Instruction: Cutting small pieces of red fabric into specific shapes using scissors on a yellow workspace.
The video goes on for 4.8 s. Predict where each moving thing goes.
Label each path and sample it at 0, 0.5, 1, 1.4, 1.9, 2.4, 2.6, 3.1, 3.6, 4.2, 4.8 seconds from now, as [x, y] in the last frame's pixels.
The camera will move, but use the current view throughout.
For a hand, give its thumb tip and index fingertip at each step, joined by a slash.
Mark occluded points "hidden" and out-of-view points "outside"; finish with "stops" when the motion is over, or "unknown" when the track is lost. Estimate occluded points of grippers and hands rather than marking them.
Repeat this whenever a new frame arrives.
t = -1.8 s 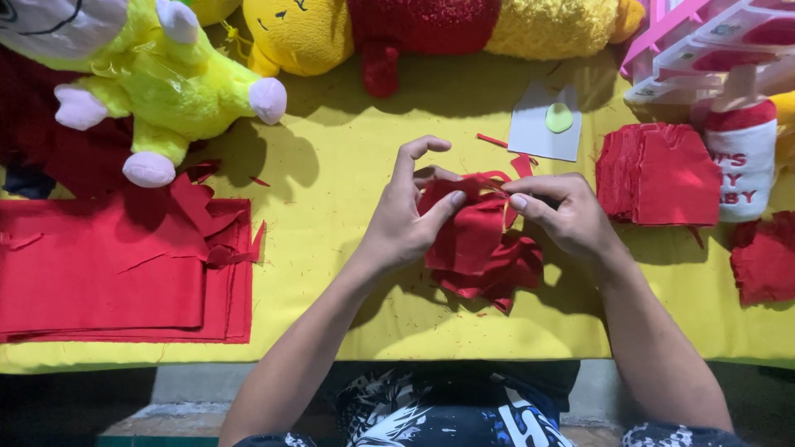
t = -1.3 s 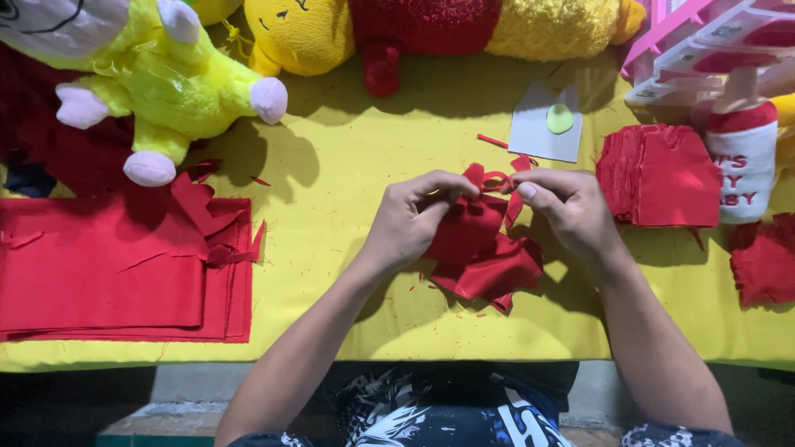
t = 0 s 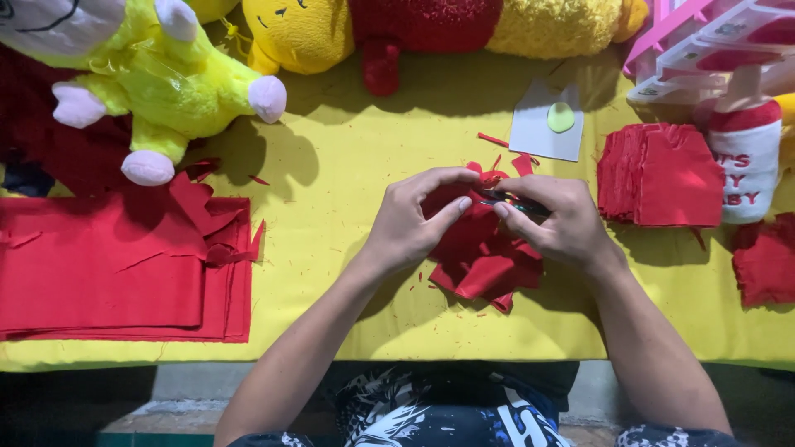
left hand: [468, 201]/[478, 174] [473, 205]/[484, 179] [481, 209]/[490, 185] [480, 211]/[492, 184] [482, 216]/[493, 190] [485, 220]/[497, 192] [486, 220]/[497, 192] stops
right hand: [498, 207]/[491, 188] [503, 204]/[496, 190] [500, 200]/[489, 192] [503, 199]/[490, 194] [503, 201]/[493, 199] [499, 205]/[493, 208] [501, 204]/[494, 207] [499, 204]/[497, 213] stops

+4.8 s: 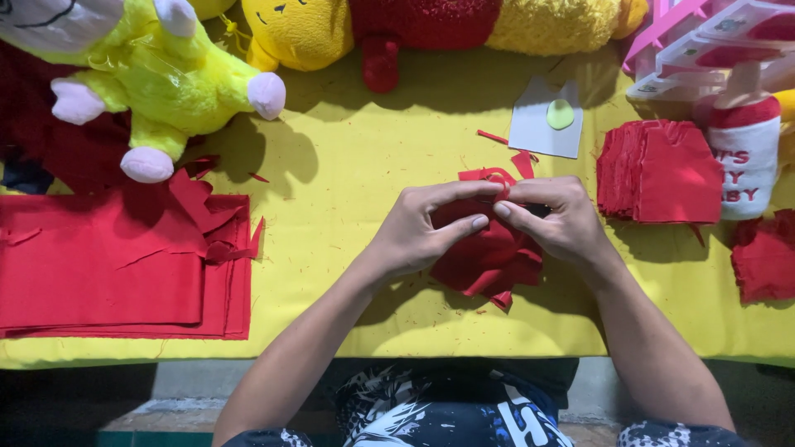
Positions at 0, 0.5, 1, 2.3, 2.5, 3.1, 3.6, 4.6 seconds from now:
black thread snips: [517, 206] [517, 206] [517, 206] [516, 206] [515, 206] [513, 204] [513, 204] [533, 189]
left hand: [489, 220]/[501, 187] [489, 221]/[501, 186] [489, 224]/[500, 186] [489, 224]/[502, 181] [490, 224]/[501, 180] [489, 224]/[500, 177] [488, 225]/[500, 176] [473, 202]/[487, 151]
right hand: [496, 203]/[494, 212] [493, 204]/[497, 219] [491, 204]/[500, 221] [493, 205]/[506, 226] [490, 204]/[505, 225] [488, 202]/[499, 223] [488, 203]/[498, 222] [501, 192]/[498, 172]

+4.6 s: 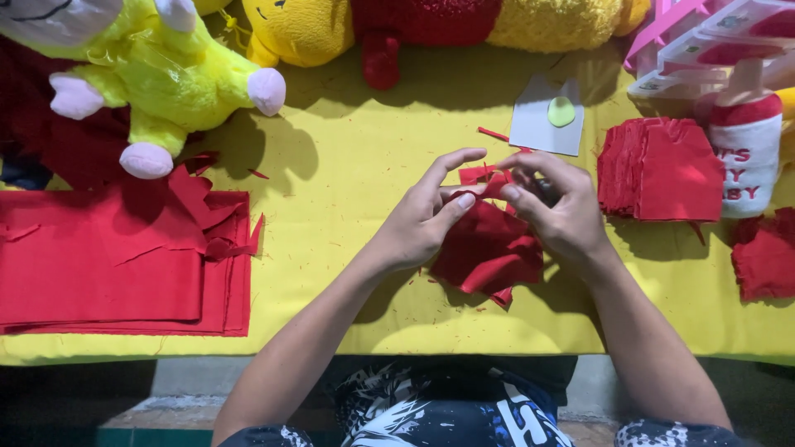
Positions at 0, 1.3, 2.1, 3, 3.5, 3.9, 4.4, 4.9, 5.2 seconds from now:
small red fabric piece: [477, 223] [471, 209] [472, 208] [473, 214] stops
black thread snips: [534, 186] [511, 194] stops
left hand: [474, 199]/[488, 148] [459, 182]/[464, 177] [464, 182]/[474, 172] [468, 185]/[477, 181] [472, 187]/[479, 183] stops
right hand: [502, 188]/[499, 169] [497, 194]/[486, 180] stops

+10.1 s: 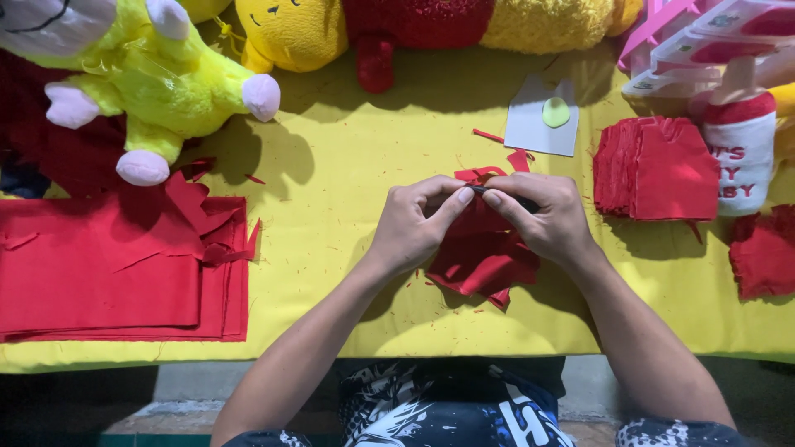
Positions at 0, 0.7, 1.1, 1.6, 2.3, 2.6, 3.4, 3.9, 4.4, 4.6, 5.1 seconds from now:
small red fabric piece: [473, 216] [473, 217] [473, 218] [477, 219] [478, 212] [472, 209] [472, 191] [476, 182] stops
black thread snips: [508, 197] [509, 199] [509, 198] [512, 183] [522, 178] [531, 183] [541, 165] [558, 156] [557, 155] [547, 165] [560, 155]
left hand: [470, 194]/[481, 193] [470, 193]/[481, 192] [469, 193]/[481, 191] [472, 194]/[485, 188] [462, 185]/[472, 165] [450, 175]/[462, 158] [467, 183]/[462, 171] [466, 181]/[452, 149] [460, 178]/[454, 160] stops
right hand: [489, 191]/[476, 184] [489, 191]/[476, 186] [488, 191]/[477, 187] [495, 184]/[493, 170] [504, 179]/[488, 176] [495, 190]/[495, 188] [511, 172]/[518, 189] [526, 159]/[521, 155] [537, 156]/[518, 166] [505, 176]/[509, 174] [543, 153]/[522, 168]

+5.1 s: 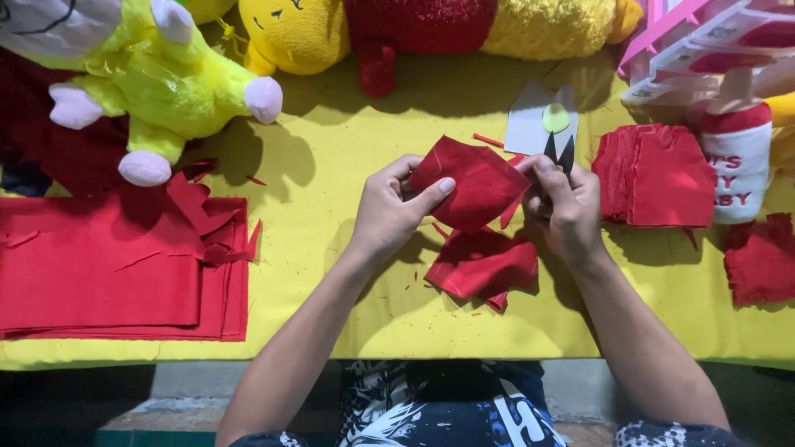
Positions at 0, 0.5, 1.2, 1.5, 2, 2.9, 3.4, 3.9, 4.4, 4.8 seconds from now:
small red fabric piece: [470, 183] [457, 182] [467, 184] [429, 168] [454, 225] [453, 216] [449, 222] [444, 220] [443, 230] [444, 231]
black thread snips: [558, 160] [545, 169] [535, 170] [555, 171] [521, 194] [515, 193] [507, 202] [503, 208] [502, 211] [502, 218]
left hand: [456, 181]/[448, 165] [439, 171]/[437, 158] [466, 192]/[459, 166] [427, 159]/[427, 149] [473, 219]/[465, 208] [453, 199]/[444, 179] [463, 220]/[473, 198] [458, 224]/[462, 210] [455, 227]/[465, 200] [453, 231]/[468, 203]
right hand: [542, 158]/[521, 173] [510, 176]/[507, 180] [479, 190]/[499, 151] [523, 164]/[517, 171] [482, 209]/[479, 193] [485, 208]/[483, 209] [485, 219]/[483, 223] [492, 215]/[486, 227] [497, 213]/[483, 209] [495, 226]/[479, 216]

